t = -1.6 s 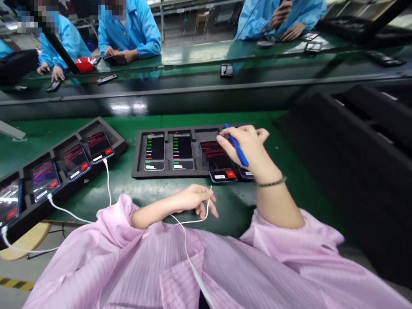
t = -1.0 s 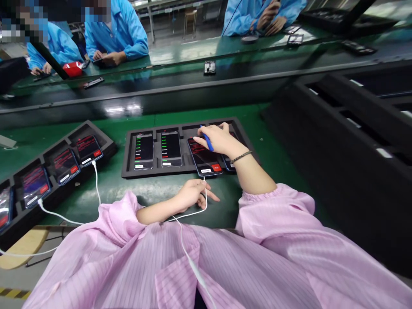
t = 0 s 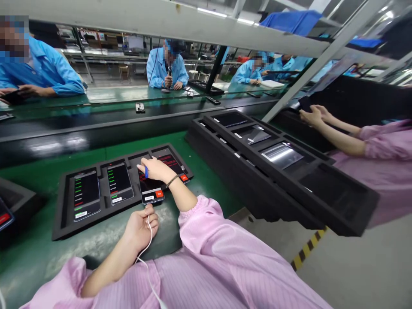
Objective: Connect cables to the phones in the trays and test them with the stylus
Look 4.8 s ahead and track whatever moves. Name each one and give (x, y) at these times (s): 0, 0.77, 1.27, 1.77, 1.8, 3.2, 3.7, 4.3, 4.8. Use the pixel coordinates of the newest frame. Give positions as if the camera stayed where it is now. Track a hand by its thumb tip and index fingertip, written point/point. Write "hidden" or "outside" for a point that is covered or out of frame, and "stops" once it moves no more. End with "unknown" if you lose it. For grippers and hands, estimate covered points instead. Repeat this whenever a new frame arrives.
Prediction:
blue stylus: (146, 172) (164, 161) (202, 155) (199, 155) (199, 155) (195, 156) stops
white earphone cable: (143, 260) (121, 275) (119, 286) (115, 304) (115, 306) (120, 226) (119, 242) (71, 259) (130, 224)
left hand: (153, 214)/(144, 209) outside/(136, 297) unknown
right hand: (137, 167)/(141, 168) (153, 151)/(150, 155) (199, 140)/(189, 144) (194, 141)/(189, 148) (194, 141)/(189, 148) (192, 144)/(185, 151) stops

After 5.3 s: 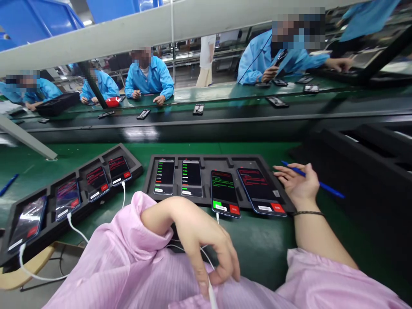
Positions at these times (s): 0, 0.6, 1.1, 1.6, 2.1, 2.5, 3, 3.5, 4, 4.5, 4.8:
blue stylus: (313, 180) (255, 225) (261, 214) (247, 216) (320, 219) (297, 218) (280, 212) (273, 211) (277, 214) (276, 214) (290, 219)
white earphone cable: (207, 270) (196, 297) (215, 227) (215, 224) (215, 220) (217, 217) (218, 215) stops
left hand: (199, 299)/(201, 281) outside (226, 292)/outside unknown
right hand: (306, 164)/(290, 168) (236, 202)/(227, 208) (248, 193)/(233, 194) (230, 194)/(226, 200) (268, 196)/(262, 192) (253, 203)/(254, 214) (238, 200)/(242, 213) (233, 200)/(238, 214) (237, 201)/(241, 214) (237, 201)/(241, 216) (242, 201)/(246, 214)

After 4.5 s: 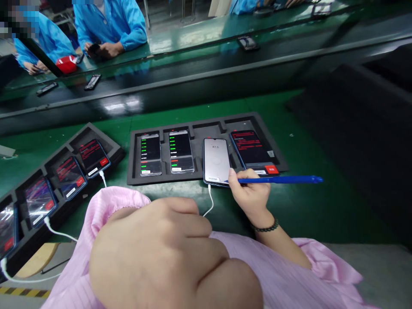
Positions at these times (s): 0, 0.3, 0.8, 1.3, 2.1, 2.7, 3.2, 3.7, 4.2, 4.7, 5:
blue stylus: (274, 179) (289, 183) (276, 179) (272, 178) (266, 191) (262, 175) (258, 179) (248, 187) (260, 197) (253, 207) (247, 200)
white earphone cable: (211, 206) (212, 207) (212, 207) (210, 208) (230, 280) (219, 297) (197, 229) (197, 225) stops
left hand: (223, 266)/(201, 291) (271, 286)/(210, 295) outside/(211, 299) (289, 302)/(208, 293) (228, 280)/(205, 267) (238, 303)/(222, 302) (212, 185)/(202, 199) (212, 184)/(204, 197) (214, 189)/(208, 197) (210, 188)/(205, 201) (212, 185)/(210, 200)
right hand: (231, 172)/(235, 185) (236, 171)/(240, 184) (231, 171)/(235, 185) (229, 171)/(234, 184) (241, 165)/(227, 164) (250, 151)/(226, 153) (247, 154)/(228, 154) (230, 164)/(218, 163) (238, 168)/(224, 168) (227, 181)/(226, 181) (222, 182)/(228, 182)

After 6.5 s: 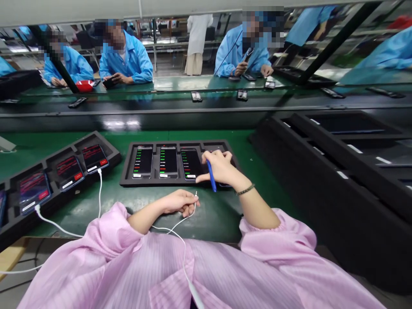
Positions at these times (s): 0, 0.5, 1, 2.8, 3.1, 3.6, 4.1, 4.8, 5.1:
blue stylus: (211, 174) (218, 174) (217, 179) (246, 160) (241, 161) (237, 160) (235, 161) (243, 160) (247, 162)
white earphone cable: (177, 234) (181, 237) (186, 236) (189, 232) (190, 234) (195, 236) (198, 239) (193, 255) (182, 249)
blue-edged smartphone: (222, 160) (222, 160) hidden (225, 169) stops
left hand: (204, 197)/(197, 207) (217, 199)/(210, 209) (223, 194)/(217, 205) (227, 195)/(224, 205) (227, 195)/(230, 203) (225, 194)/(231, 197) (227, 194)/(225, 196) (204, 257)/(215, 276) (179, 251)/(183, 275)
right hand: (190, 176)/(204, 164) (197, 176)/(210, 164) (200, 178)/(208, 169) (226, 151)/(230, 155) (222, 152)/(227, 154) (219, 151)/(226, 154) (216, 154)/(227, 155) (228, 148)/(235, 152) (234, 148)/(240, 152)

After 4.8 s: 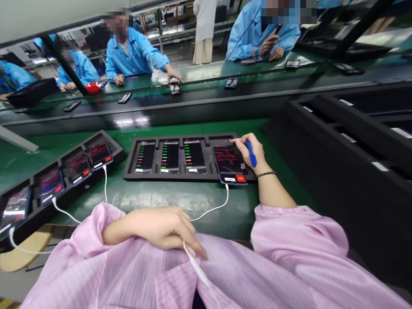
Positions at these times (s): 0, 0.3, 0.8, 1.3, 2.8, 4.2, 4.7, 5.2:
blue stylus: (251, 153) (255, 154) (259, 153) stops
white earphone cable: (187, 247) (163, 240) (187, 246) (191, 239) (188, 219) (173, 198) (120, 191) (152, 203)
left hand: (197, 251)/(208, 269) (154, 241)/(164, 264) (179, 261)/(201, 240) (187, 244)/(181, 245) (210, 238)/(192, 237) (161, 236)/(189, 229) (136, 197)/(139, 196) unknown
right hand: (233, 141)/(242, 144) (240, 140)/(248, 144) (245, 139)/(250, 143) (246, 139)/(250, 144) (247, 138)/(251, 143) (244, 141)/(251, 144) stops

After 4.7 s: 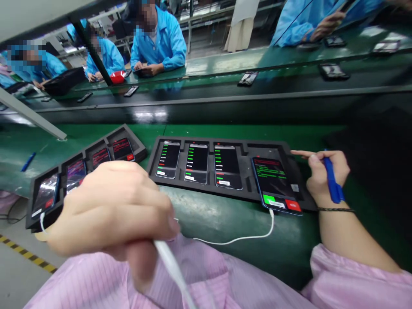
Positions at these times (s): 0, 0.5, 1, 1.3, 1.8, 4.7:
blue stylus: (332, 179) (334, 178) (326, 179) outside (316, 249) (289, 216)
white earphone cable: (169, 254) (200, 255) (217, 256) (209, 259) (213, 252) hidden
right hand: (305, 156)/(313, 161) (308, 156)/(313, 159) (304, 154)/(315, 160) (332, 231)/(362, 230) (278, 210)/(286, 219) (258, 184)/(253, 179)

